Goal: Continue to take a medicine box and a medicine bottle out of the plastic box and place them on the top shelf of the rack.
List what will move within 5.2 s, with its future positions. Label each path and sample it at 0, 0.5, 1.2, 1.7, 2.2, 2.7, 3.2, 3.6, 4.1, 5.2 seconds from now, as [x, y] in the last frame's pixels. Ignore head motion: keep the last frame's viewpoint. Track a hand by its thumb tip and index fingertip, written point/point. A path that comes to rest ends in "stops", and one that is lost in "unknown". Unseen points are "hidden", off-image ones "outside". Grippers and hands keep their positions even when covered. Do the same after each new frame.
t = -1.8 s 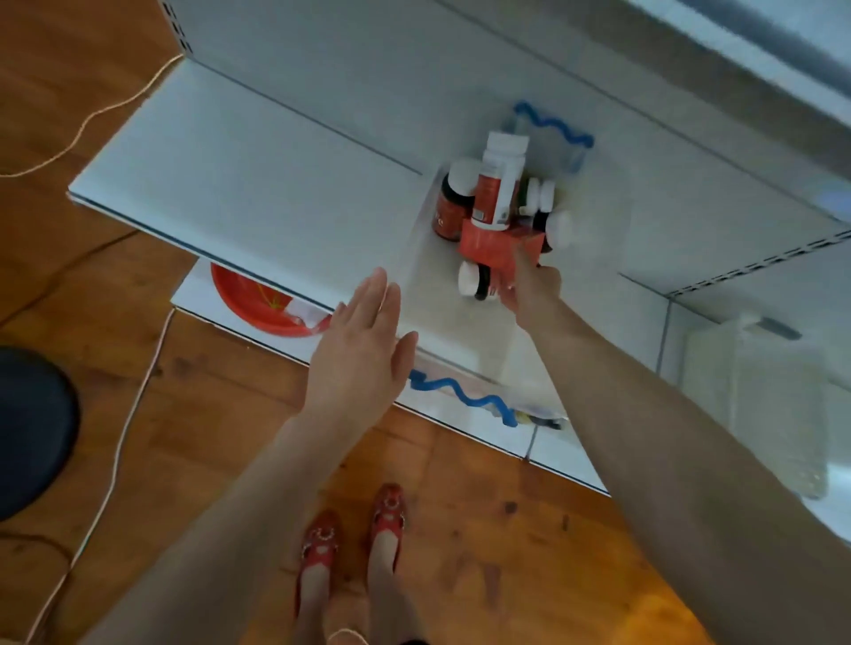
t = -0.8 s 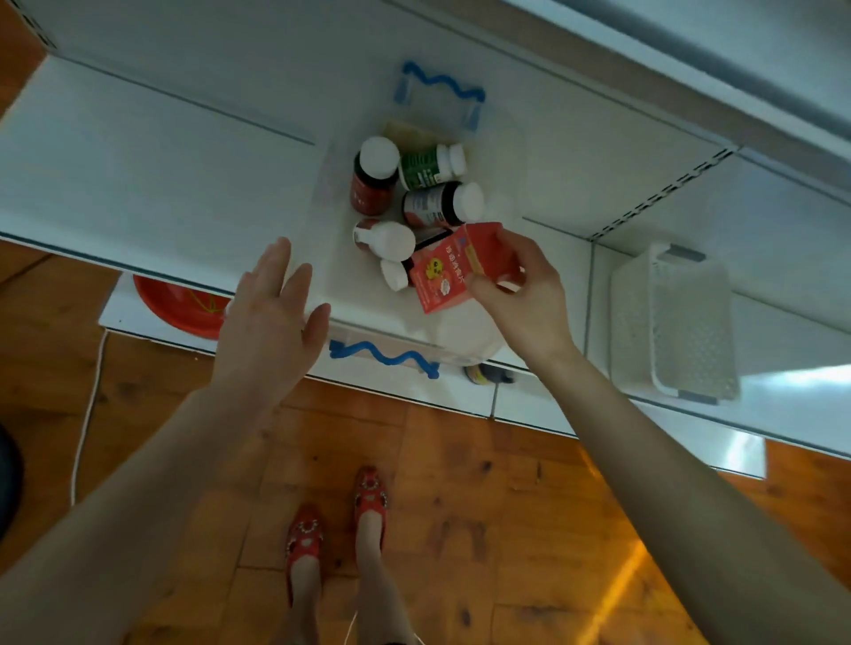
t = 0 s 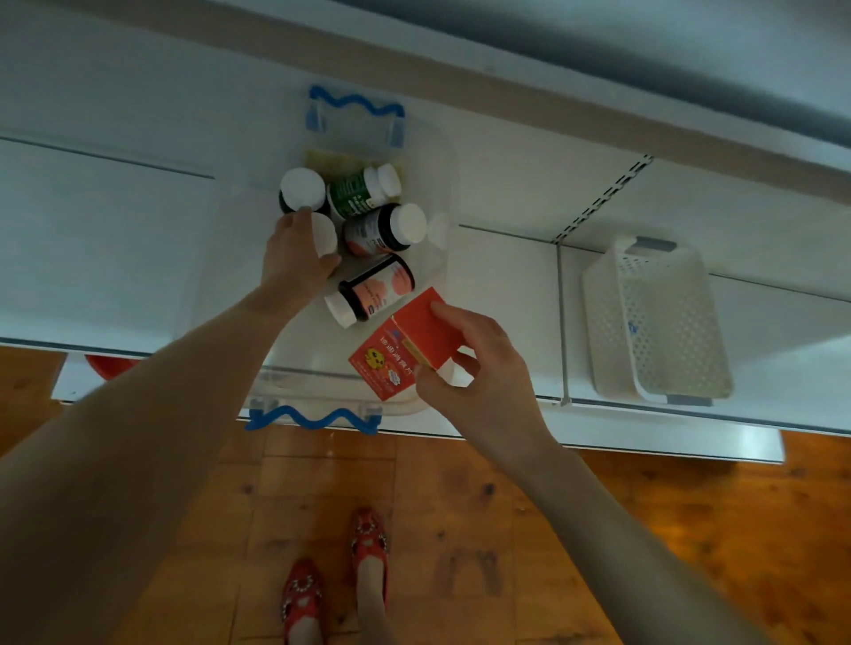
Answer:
red medicine box: [406, 344] [407, 341] outside hidden hidden hidden outside outside outside outside
white bottle with red label: [320, 235] [304, 257] hidden hidden hidden hidden hidden hidden hidden hidden
left hand: [336, 253]/[304, 206] [318, 244]/[280, 223] unknown

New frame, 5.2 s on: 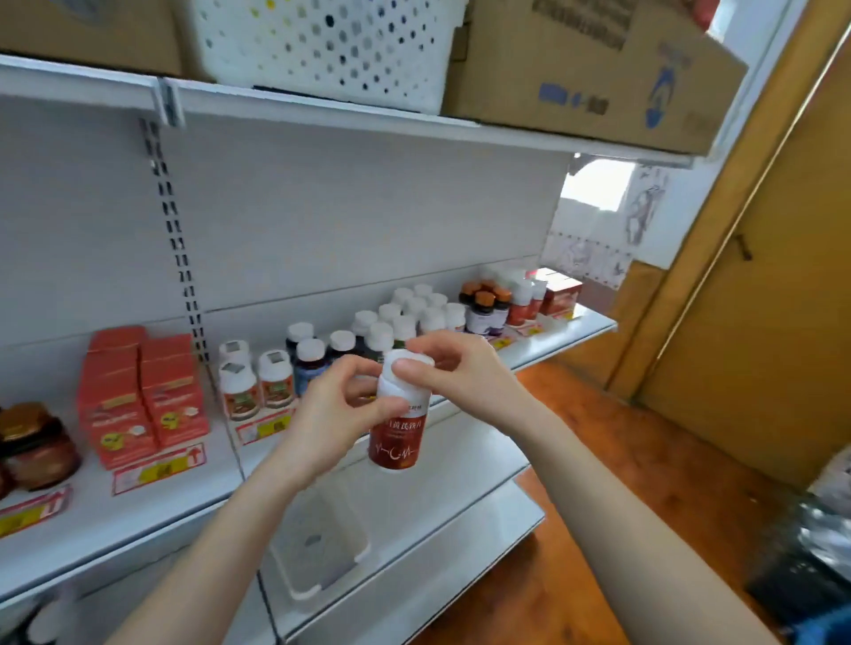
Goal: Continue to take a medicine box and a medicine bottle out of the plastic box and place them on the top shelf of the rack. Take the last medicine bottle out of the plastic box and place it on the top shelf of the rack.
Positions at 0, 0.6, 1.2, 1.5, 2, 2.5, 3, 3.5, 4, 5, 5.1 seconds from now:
white bottle with red label: [400, 412] [601, 338] [589, 260] [560, 236] [522, 250] [520, 259] [540, 254] hidden hidden hidden hidden
left hand: [405, 402]/[391, 376] [569, 370]/[547, 345] [564, 337]/[551, 327] [568, 305]/[547, 307] [556, 309]/[536, 314] [555, 326]/[533, 331] [545, 348]/[529, 362] [467, 521]/[439, 539] outside outside outside
right hand: [390, 361]/[401, 354] [600, 311]/[603, 303] [595, 240]/[599, 238] [554, 223]/[554, 219] [503, 245]/[498, 241] [504, 255]/[496, 254] [478, 276]/[477, 285] [336, 432]/[320, 437] outside outside outside

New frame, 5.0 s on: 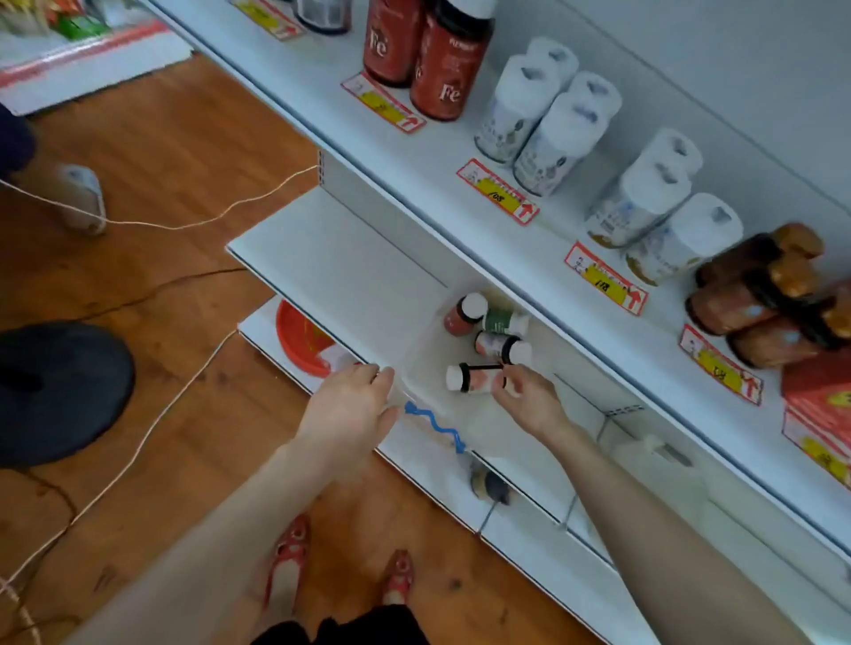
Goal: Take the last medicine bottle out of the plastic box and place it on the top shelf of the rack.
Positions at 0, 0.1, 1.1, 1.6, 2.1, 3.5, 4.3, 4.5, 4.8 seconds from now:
dark bottle with pink and white label: [476, 379] [476, 379] [465, 369] [540, 391] [563, 460] [549, 522] [469, 432] [367, 311] [253, 132]
dark bottle with pink and white label: [501, 348] [501, 348] [501, 348] [501, 348] [493, 379] [492, 441] [174, 488] [8, 209] outside
left hand: [384, 436]/[376, 402] [380, 422]/[373, 386] [412, 384]/[400, 347] [452, 381]/[458, 344] [465, 383]/[492, 373] [488, 447]/[480, 395] [298, 350]/[253, 291] [171, 149]/[121, 122] outside
right hand: [495, 385]/[503, 382] [487, 393]/[494, 381] [461, 375]/[464, 353] [555, 400]/[586, 392] [568, 465]/[603, 458] [560, 526]/[595, 496] [517, 311]/[508, 346] [416, 178]/[415, 228] outside/[302, 39]

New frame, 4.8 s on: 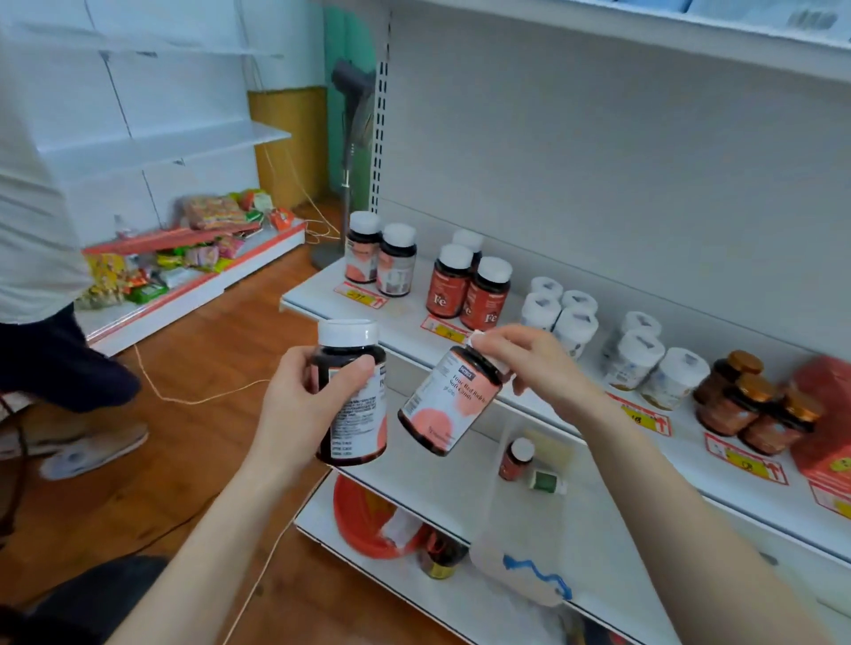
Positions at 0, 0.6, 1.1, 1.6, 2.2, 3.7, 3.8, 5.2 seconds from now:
dark bottle with pink and white label: [452, 396] [405, 288] [400, 172] [391, 212] [387, 221] hidden hidden [387, 219]
dark bottle with pink and white label: [350, 394] [311, 307] [313, 248] [315, 243] [325, 248] [382, 209] [391, 202] [415, 233]
left hand: [378, 359]/[346, 350] [325, 276]/[309, 270] [325, 223]/[308, 221] [327, 221]/[310, 221] [337, 229]/[317, 226] [389, 236]/[363, 209] [388, 238]/[369, 215] [377, 314]/[357, 342]
right hand: [471, 336]/[470, 350] [422, 238]/[423, 250] [416, 137]/[431, 138] [379, 195]/[386, 183] [372, 199]/[380, 195] [384, 170]/[386, 166] [394, 162]/[398, 158] [404, 214]/[411, 217]

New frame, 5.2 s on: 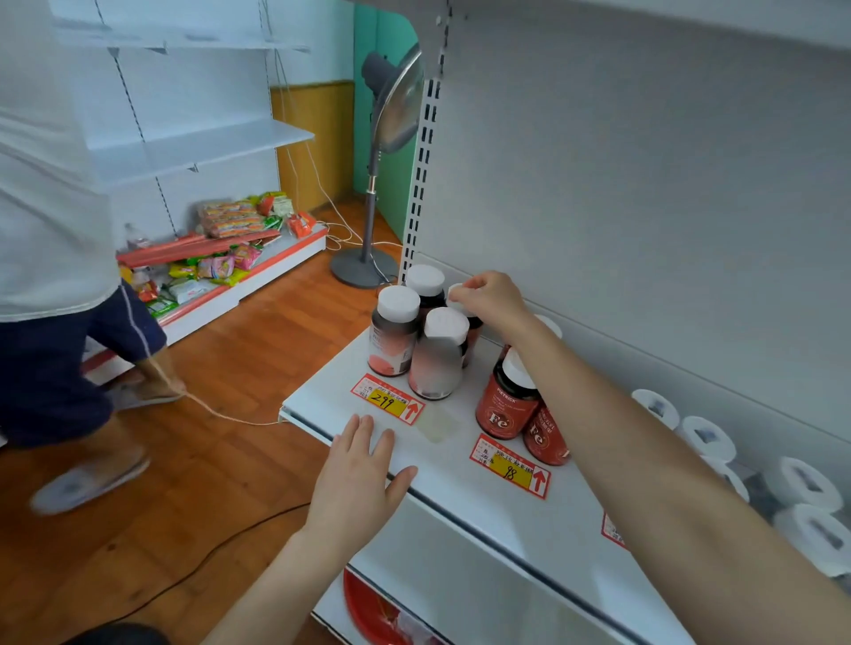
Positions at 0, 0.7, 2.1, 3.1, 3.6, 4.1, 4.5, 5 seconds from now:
dark bottle with pink and white label: [464, 317] [469, 334] hidden hidden hidden hidden hidden hidden
white bottle with green label: hidden [608, 605] [608, 605] [593, 608] outside outside outside outside
dark bottle with red Fe label: hidden [574, 580] [574, 580] [574, 580] [574, 580] [587, 571] [583, 577] outside
left hand: [409, 447]/[380, 467] [435, 575]/[416, 543] outside outside outside [596, 597]/[589, 562] [584, 588]/[577, 561] outside/[608, 621]
right hand: [450, 291]/[459, 293] [489, 323]/[485, 318] outside [605, 620]/[610, 591] outside/[647, 635] outside outside outside

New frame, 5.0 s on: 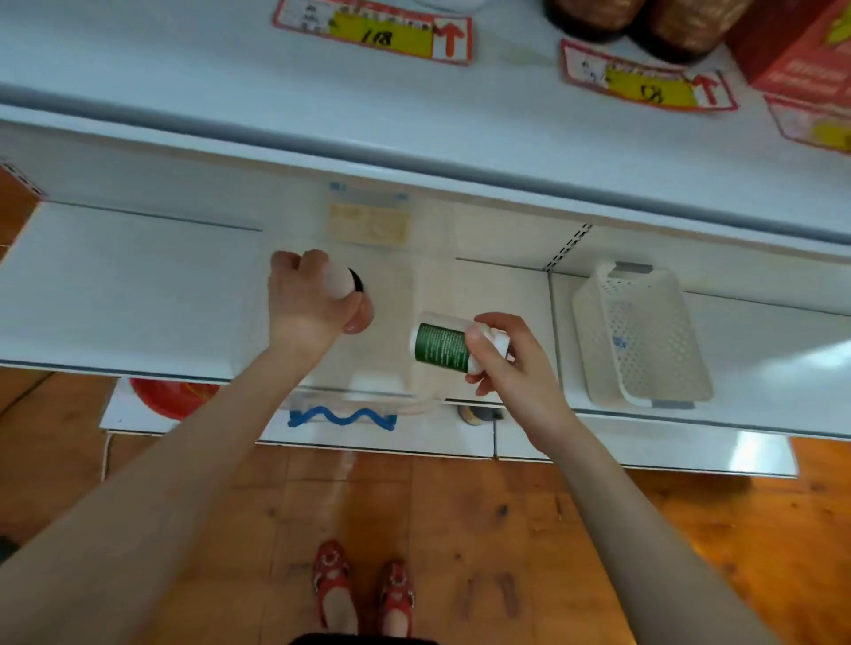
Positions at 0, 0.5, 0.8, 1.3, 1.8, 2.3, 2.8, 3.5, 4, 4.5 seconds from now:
white bottle with green label: [457, 346] [604, 460] outside hidden hidden outside outside outside outside hidden
dark bottle with red Fe label: [346, 297] [367, 393] [583, 431] outside outside outside outside outside outside outside
left hand: [352, 291]/[321, 259] [381, 381]/[312, 297] [673, 434]/[588, 272] unknown
right hand: [466, 327]/[470, 317] [635, 404]/[632, 390] outside unknown

